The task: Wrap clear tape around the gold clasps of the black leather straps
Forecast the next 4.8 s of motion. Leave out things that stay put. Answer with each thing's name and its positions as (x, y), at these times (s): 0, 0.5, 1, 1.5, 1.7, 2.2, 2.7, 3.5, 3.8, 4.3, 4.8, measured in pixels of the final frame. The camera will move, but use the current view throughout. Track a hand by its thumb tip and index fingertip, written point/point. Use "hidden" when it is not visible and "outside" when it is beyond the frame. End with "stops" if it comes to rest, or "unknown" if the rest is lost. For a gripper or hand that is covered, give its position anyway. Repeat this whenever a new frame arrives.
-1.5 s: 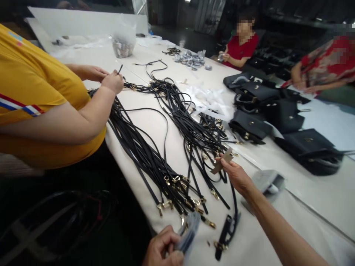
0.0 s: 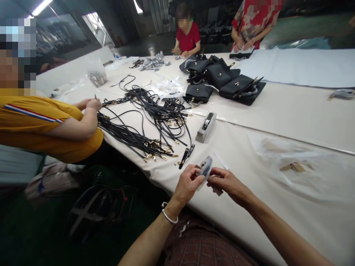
coiled strap in translucent wrapping: (205, 171) (217, 172) (230, 173) (231, 170) (229, 166) (225, 170) (221, 168) (181, 153) (174, 145) (174, 142) (172, 140)
small brown paper band: (209, 177) (209, 173) (219, 174) (220, 171) (221, 172) (219, 174) (216, 173) (179, 155) (171, 146) (172, 143) (169, 139)
left hand: (206, 177)/(206, 177) (214, 182)/(216, 181) (227, 180)/(225, 177) (230, 177)/(228, 175) (229, 174)/(229, 173) (219, 175)/(219, 182) (208, 181)/(211, 165) (179, 153)/(181, 154) (171, 143)/(173, 144) (172, 141)/(174, 142) (169, 136)/(172, 139)
right hand: (207, 177)/(204, 177) (217, 182)/(212, 172) (229, 182)/(224, 177) (232, 177)/(230, 176) (231, 173)/(228, 171) (224, 173)/(223, 172) (217, 171)/(216, 174) (189, 147)/(192, 151) (203, 131)/(205, 133) (206, 131)/(206, 133) (202, 140)/(204, 144)

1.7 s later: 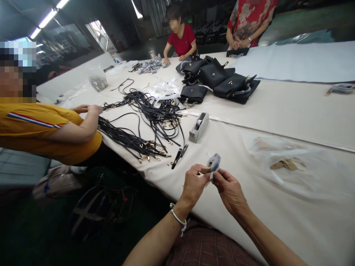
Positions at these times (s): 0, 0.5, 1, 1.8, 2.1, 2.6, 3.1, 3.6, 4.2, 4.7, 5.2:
coiled strap in translucent wrapping: (214, 165) (210, 169) (208, 167) (171, 153) (164, 145) (165, 142) (163, 141) (163, 139) (166, 150) (148, 111) (135, 81)
small brown paper band: (206, 171) (205, 173) (202, 172) (169, 155) (162, 146) (163, 143) (160, 140) (161, 142) (163, 146) hidden hidden
left hand: (213, 173)/(213, 172) (205, 174)/(204, 181) (196, 180)/(198, 165) (169, 153)/(171, 154) (161, 144)/(164, 145) (162, 141)/(166, 143) (159, 137)/(163, 140) (159, 139)/(164, 141) (162, 143)/(165, 147) unknown
right hand: (215, 172)/(214, 170) (209, 172)/(209, 171) (203, 170)/(203, 174) (178, 147)/(181, 151) (195, 131)/(197, 133) (198, 131)/(198, 133) (194, 140)/(196, 144) (161, 141)/(166, 145) (167, 144)/(167, 139) unknown

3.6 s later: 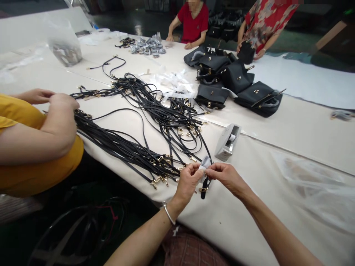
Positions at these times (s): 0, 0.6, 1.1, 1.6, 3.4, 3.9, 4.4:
coiled strap in translucent wrapping: (205, 166) (214, 185) (183, 122) (158, 70) hidden hidden hidden
small brown paper band: (202, 170) (205, 177) hidden hidden hidden hidden hidden
black leather strap with gold clasps: (207, 149) (207, 149) (207, 149) (207, 149) (212, 164) (218, 163) (224, 162)
left hand: (205, 169)/(205, 168) (208, 174)/(207, 177) unknown
right hand: (204, 170)/(208, 174) (210, 173)/(212, 166) unknown

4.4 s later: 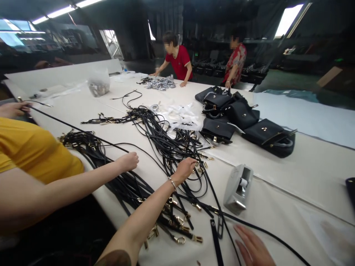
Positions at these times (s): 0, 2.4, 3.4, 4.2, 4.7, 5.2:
black leather strap with gold clasps: (239, 220) outside outside outside outside outside

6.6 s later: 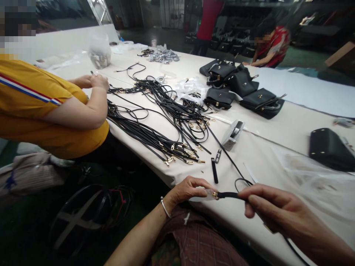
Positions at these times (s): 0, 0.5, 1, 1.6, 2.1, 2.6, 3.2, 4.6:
black leather strap with gold clasps: (255, 199) (257, 211) (259, 212) (274, 214) (281, 217) (321, 242) outside outside
long translucent protective sleeve: (204, 195) (202, 208) (214, 211) (237, 220) (212, 204) (261, 247) (285, 261) outside
left hand: (211, 196)/(215, 193) (213, 210)/(212, 206) (227, 226)/(233, 198) (243, 229)/(243, 210) (223, 212)/(220, 204) (280, 246)/(270, 241) (305, 258)/(280, 253) outside
right hand: (247, 194)/(238, 196) (243, 209)/(230, 201) (232, 215)/(220, 198) (240, 219)/(239, 229) (281, 215)/(290, 229) unknown

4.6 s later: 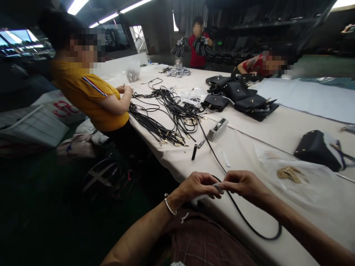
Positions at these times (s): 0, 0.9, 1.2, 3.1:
black leather strap with gold clasps: (241, 213) (182, 176) (174, 161) (157, 109)
long translucent protective sleeve: (216, 188) (168, 170) (152, 164) (122, 167)
left hand: (221, 194)/(221, 188) (164, 162)/(173, 173) (153, 158)/(157, 166) (122, 150)/(131, 150)
right hand: (217, 185)/(224, 190) (169, 167)/(177, 174) (167, 155)/(179, 163) unknown

